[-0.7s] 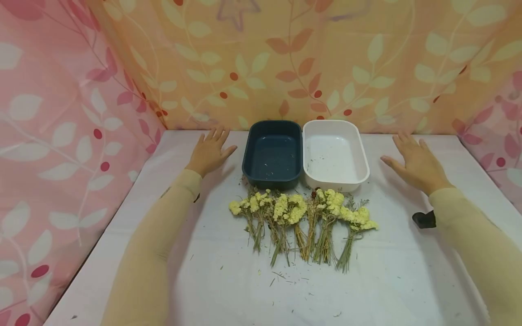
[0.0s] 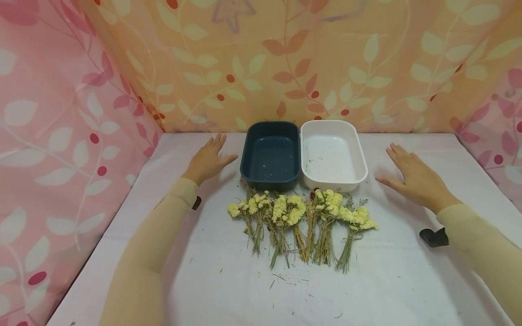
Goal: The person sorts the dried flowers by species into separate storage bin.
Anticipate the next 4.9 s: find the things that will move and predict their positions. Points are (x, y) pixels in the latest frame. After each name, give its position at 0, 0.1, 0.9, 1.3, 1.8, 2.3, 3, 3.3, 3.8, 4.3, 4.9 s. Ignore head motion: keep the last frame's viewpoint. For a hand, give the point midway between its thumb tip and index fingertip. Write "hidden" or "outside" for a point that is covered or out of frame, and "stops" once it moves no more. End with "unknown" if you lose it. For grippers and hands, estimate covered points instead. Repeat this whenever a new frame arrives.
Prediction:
left hand: (229, 145) (229, 145) (234, 150) (237, 157) (242, 161) stops
right hand: (384, 164) (384, 166) (381, 170) (383, 174) (379, 183) (369, 198) (356, 212) (351, 218) (342, 222) (339, 227) (333, 229)

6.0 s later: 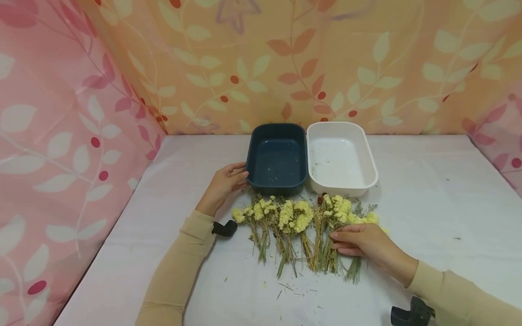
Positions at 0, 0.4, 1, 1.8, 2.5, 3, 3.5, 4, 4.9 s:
small yellow dried flower bunch: (334, 226) (333, 226) (339, 226) (341, 227) (328, 216) (319, 202) (314, 197) (308, 188) (295, 169)
right hand: (330, 237) (327, 236) (334, 239) (336, 239) (324, 227) (316, 212) (312, 204) (306, 195) (294, 174)

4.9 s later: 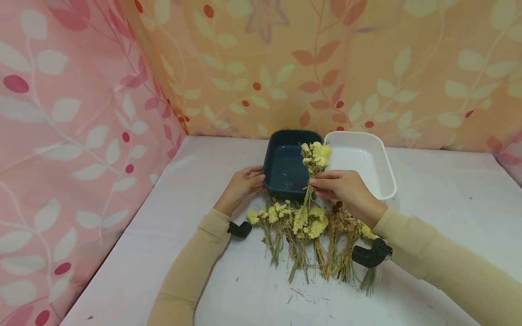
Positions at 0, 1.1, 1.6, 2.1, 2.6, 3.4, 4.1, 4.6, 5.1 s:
small yellow dried flower bunch: (312, 174) (295, 155) (290, 154) (288, 158) (286, 163) stops
right hand: (311, 179) (294, 160) (287, 160) (286, 162) (284, 166) (284, 170) (288, 165) (294, 165) (315, 171)

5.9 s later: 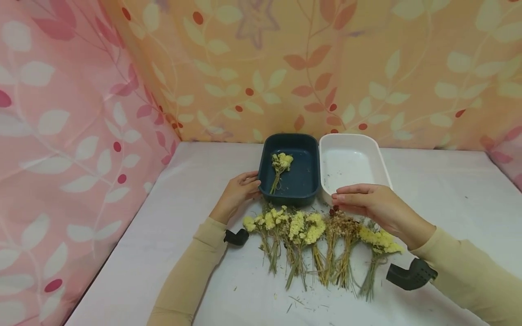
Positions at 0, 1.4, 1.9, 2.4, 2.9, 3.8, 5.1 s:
right hand: (337, 196) (372, 234) (380, 247) (384, 261) (387, 269) (379, 265) (365, 257)

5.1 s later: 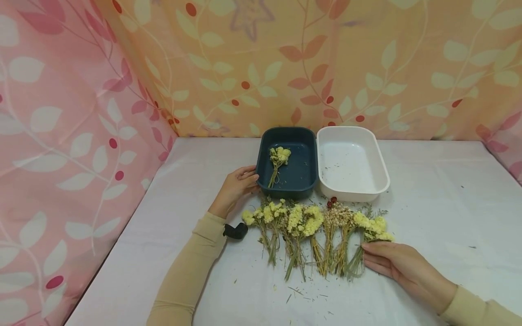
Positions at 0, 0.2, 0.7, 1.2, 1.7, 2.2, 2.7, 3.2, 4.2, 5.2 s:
wide yellow dried flower bunch with gray sprigs: (368, 239) (367, 240) (375, 238) (376, 227) (361, 208) (341, 188) (323, 171) (311, 162) (295, 142) (288, 149)
right hand: (363, 249) (363, 248) (374, 248) (373, 237) (358, 216) (338, 196) (323, 178) (310, 168) (295, 147) (286, 153)

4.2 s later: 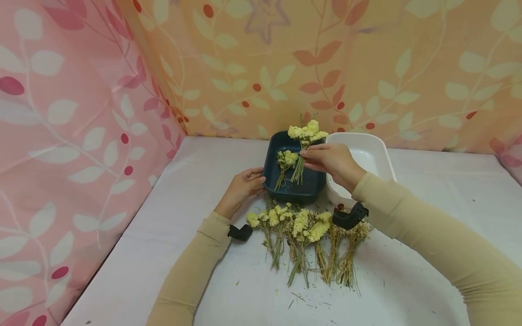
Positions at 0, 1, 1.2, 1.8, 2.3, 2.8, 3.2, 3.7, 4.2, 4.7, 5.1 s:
wide yellow dried flower bunch with gray sprigs: (304, 146) (296, 153) (295, 157) (289, 165) (291, 166) stops
right hand: (304, 151) (294, 157) (294, 161) (289, 169) (289, 171) (298, 168) (308, 183) (320, 207) (318, 232) (310, 250) (307, 253)

